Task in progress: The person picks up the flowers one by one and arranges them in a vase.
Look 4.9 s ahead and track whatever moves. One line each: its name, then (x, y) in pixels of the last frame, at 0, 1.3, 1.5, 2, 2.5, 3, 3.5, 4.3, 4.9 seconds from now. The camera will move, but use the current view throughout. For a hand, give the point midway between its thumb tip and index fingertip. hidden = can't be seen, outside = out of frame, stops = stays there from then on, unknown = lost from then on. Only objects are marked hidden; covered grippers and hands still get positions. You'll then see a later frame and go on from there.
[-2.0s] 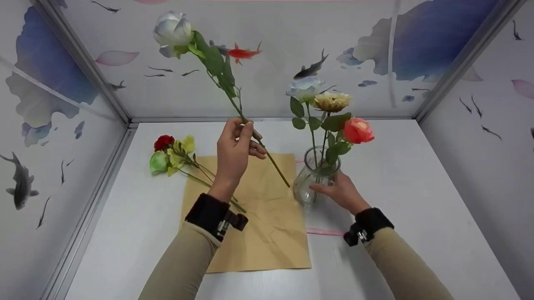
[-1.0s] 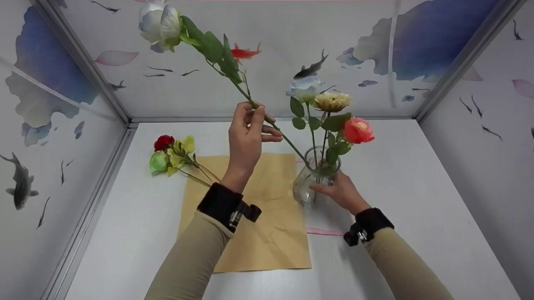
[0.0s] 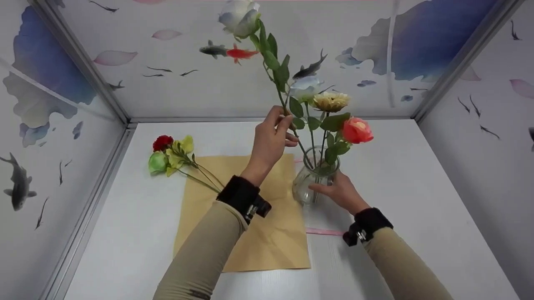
tall white-blue rose with leaves: (275, 75) (295, 98) (296, 100) (301, 108) (301, 109) (302, 109) (303, 108) (305, 107) (300, 107)
left hand: (296, 120) (308, 144) (309, 145) (311, 151) (310, 147) (313, 149) (313, 152) (312, 156) (304, 160)

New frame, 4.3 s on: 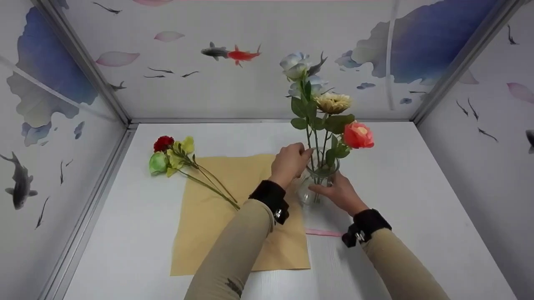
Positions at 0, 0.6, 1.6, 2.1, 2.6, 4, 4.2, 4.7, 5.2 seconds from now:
green rose: (179, 171) (179, 171) (179, 171) (179, 171) (179, 171) (179, 171) (179, 171) (176, 183) (178, 185)
left hand: (313, 157) (305, 161) (272, 167) (258, 171) (237, 175) (205, 186) (206, 187) (207, 194) (206, 197)

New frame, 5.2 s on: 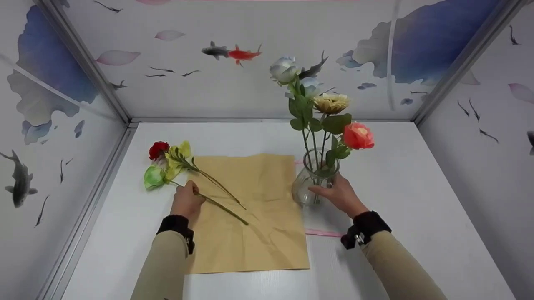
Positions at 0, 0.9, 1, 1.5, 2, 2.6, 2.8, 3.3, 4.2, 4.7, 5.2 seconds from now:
green rose: (177, 184) (180, 184) (180, 184) (180, 183) (178, 184) (178, 182) (177, 176) (180, 165) (191, 141) (195, 135) (195, 130)
left hand: (205, 196) (201, 192) (201, 192) (198, 191) (187, 187) (191, 188) (191, 182) (194, 169) (211, 151) (215, 145) (218, 140)

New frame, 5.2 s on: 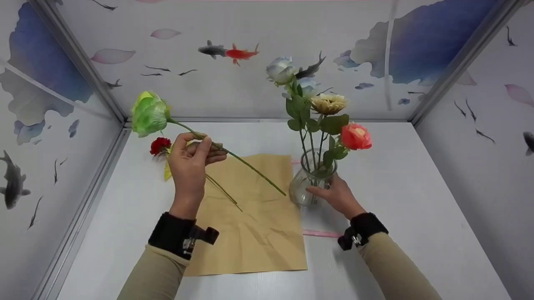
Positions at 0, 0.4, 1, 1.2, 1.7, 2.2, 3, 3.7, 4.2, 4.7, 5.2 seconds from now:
green rose: (191, 131) (201, 126) (214, 117) (218, 115) (236, 115) (260, 122) (275, 134) (276, 137) (282, 139) (283, 138) (284, 132)
left hand: (214, 141) (223, 136) (237, 127) (242, 125) (256, 125) (274, 131) (285, 142) (287, 143) (294, 147) (296, 148) (298, 144)

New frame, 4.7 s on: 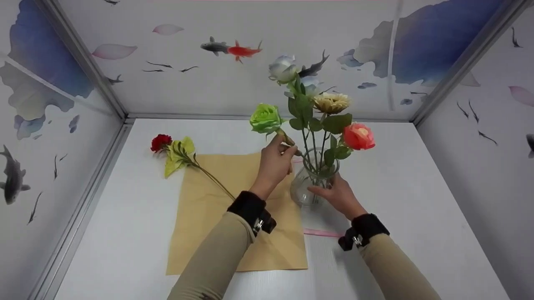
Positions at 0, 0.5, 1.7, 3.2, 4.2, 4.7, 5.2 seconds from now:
green rose: (285, 137) (286, 131) (299, 123) (292, 131) stops
left hand: (298, 147) (300, 143) (313, 150) (284, 171) (251, 175) (239, 175) (228, 175)

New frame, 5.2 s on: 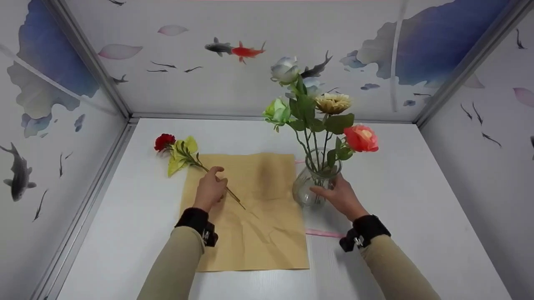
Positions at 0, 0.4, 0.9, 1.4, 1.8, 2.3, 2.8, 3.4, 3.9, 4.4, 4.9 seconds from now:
red carnation: (193, 162) (193, 162) (193, 162) (193, 162) (194, 163) (193, 164) (192, 164) (191, 164) (190, 159) (195, 151) (206, 145)
left hand: (230, 174) (224, 177) (222, 180) (225, 182) (225, 186) (221, 189) (210, 177) (210, 174) (207, 167) (208, 159) (220, 154)

